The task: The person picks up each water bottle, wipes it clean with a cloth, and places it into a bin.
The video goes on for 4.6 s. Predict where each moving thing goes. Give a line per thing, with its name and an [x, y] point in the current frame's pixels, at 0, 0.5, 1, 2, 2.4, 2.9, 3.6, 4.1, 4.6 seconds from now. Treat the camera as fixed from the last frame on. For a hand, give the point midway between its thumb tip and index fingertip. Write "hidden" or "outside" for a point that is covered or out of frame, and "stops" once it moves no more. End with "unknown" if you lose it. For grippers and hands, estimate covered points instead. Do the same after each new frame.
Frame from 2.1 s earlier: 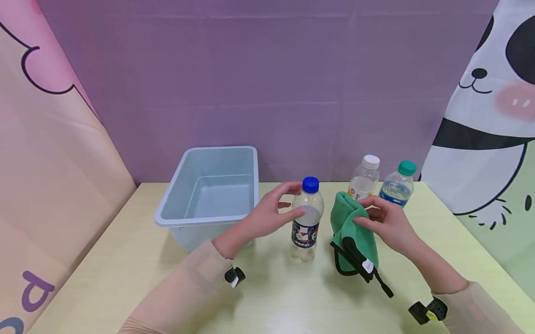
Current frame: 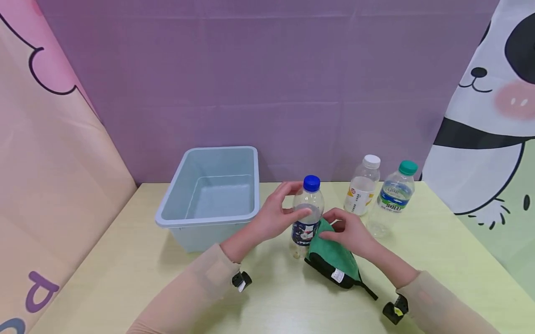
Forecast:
green cloth with black trim: [332, 254] [336, 221] [335, 224] [334, 261] [331, 236] [337, 218] [330, 243] [337, 255] [335, 226]
right hand: [311, 226] [320, 196] [319, 199] [310, 230] [317, 211] [319, 194] [314, 218] [311, 229] [319, 202]

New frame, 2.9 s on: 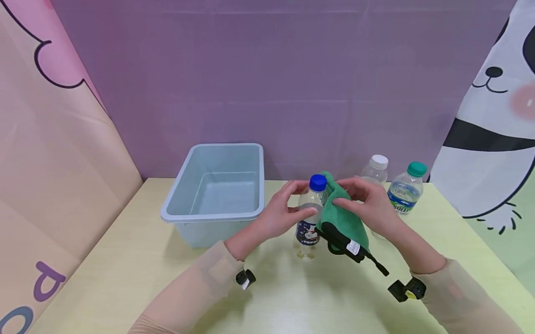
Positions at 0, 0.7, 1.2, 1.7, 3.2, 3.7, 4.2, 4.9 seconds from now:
green cloth with black trim: [343, 219] [334, 243] [341, 256] [340, 227] [341, 257] [342, 248] [345, 243] [348, 239]
right hand: [324, 193] [318, 217] [315, 229] [324, 201] [316, 229] [326, 222] [333, 220] [339, 217]

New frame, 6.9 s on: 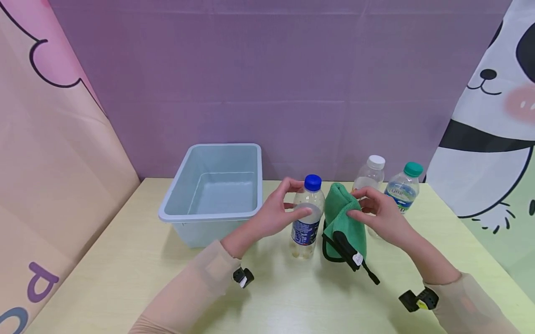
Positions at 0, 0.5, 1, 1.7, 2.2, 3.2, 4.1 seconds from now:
green cloth with black trim: [344, 226] [337, 219] [329, 226] [335, 262] [328, 248] [330, 229] [331, 253]
right hand: [339, 205] [328, 195] [320, 202] [309, 235] [314, 219] [319, 203] [312, 223]

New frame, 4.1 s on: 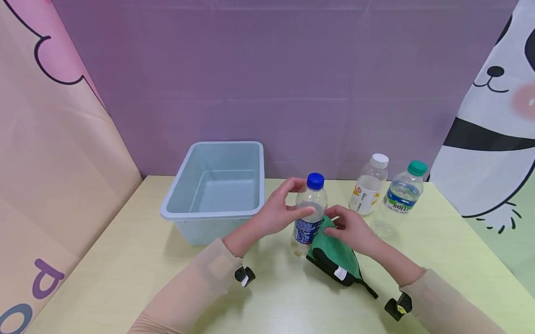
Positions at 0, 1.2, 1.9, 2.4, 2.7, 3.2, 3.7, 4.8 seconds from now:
green cloth with black trim: [333, 252] [326, 233] [336, 256] [336, 222] [339, 219] [333, 249] [339, 257] [336, 220]
right hand: [314, 221] [319, 209] [313, 224] [324, 198] [322, 193] [314, 221] [312, 230] [326, 196]

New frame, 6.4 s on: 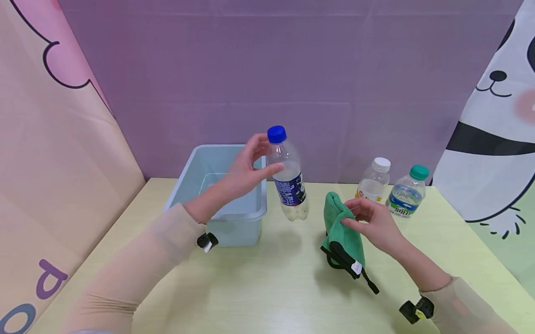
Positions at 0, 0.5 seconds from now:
blue-capped Pepsi bottle: [288, 175] [268, 144]
left hand: [273, 153] [248, 128]

